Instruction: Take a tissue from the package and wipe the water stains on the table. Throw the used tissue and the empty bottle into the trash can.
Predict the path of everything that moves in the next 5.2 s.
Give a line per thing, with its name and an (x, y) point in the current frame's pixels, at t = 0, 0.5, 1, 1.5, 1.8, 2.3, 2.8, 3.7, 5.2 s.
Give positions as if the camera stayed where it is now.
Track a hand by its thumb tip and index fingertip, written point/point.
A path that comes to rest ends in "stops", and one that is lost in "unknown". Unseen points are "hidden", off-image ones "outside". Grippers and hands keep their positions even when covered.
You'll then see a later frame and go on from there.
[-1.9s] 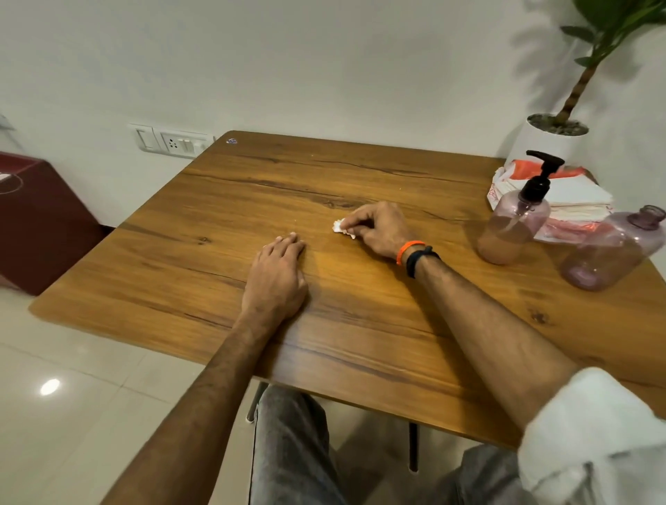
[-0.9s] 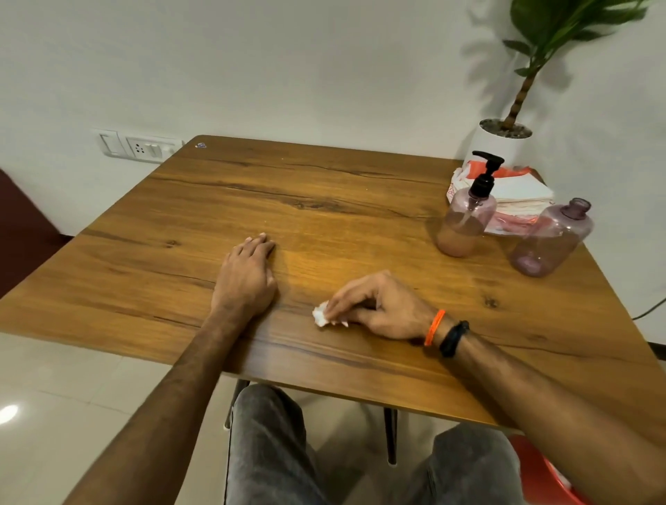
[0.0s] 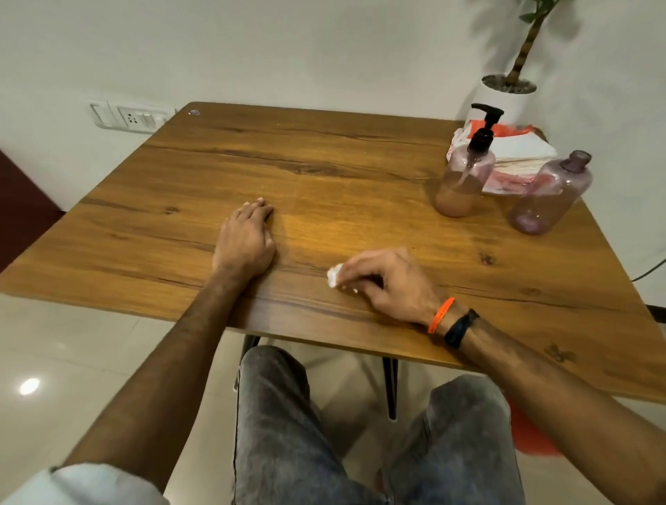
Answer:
crumpled white tissue: (335, 276) (355, 247) (383, 207) (373, 183) (297, 228) (287, 203) (345, 194) (366, 231) outside
left hand: (266, 228)/(269, 209) (267, 228)/(269, 208) (264, 232)/(269, 209) (267, 226)/(270, 205) (267, 226)/(269, 208) (266, 227)/(269, 208) (268, 226)/(269, 205) (292, 222)/(292, 206) outside
right hand: (356, 281)/(339, 279) (371, 253)/(357, 251) (396, 213)/(382, 209) (382, 185)/(371, 182) (312, 231)/(300, 230) (302, 204)/(290, 205) (355, 197)/(345, 192) (373, 241)/(366, 228) outside

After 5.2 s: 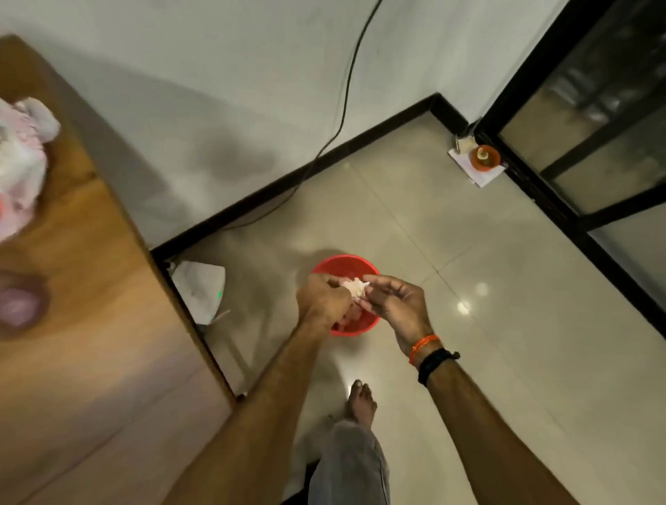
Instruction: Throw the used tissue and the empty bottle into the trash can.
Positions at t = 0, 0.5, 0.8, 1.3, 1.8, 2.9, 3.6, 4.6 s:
empty purple bottle without cap: (18, 303) (18, 303) (18, 303) (18, 303) (18, 303) (293, 276) (355, 298) hidden
left hand: (355, 288)/(351, 286) (351, 308)/(338, 297) (362, 299)/(352, 294) (223, 339)/(201, 302) outside (273, 311)/(240, 257) (361, 306)/(357, 291) (194, 311)/(172, 276)
right hand: (367, 294)/(362, 282) (371, 310)/(370, 292) (366, 298)/(367, 282) (266, 341)/(269, 297) outside (295, 309)/(297, 249) (367, 319)/(364, 295) (242, 323)/(250, 270)

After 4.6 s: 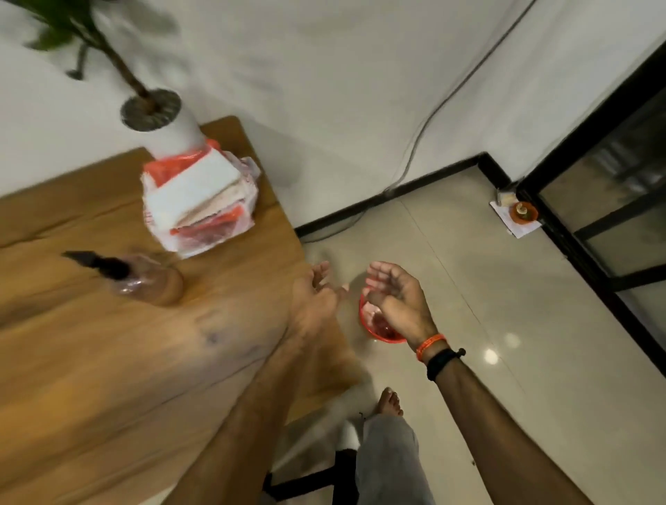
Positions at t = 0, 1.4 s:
pink bottle with black pump: (146, 279) (88, 255)
left hand: (344, 284)/(328, 266) (67, 272)/(55, 251)
right hand: (366, 295)/(370, 269) (86, 279)/(85, 248)

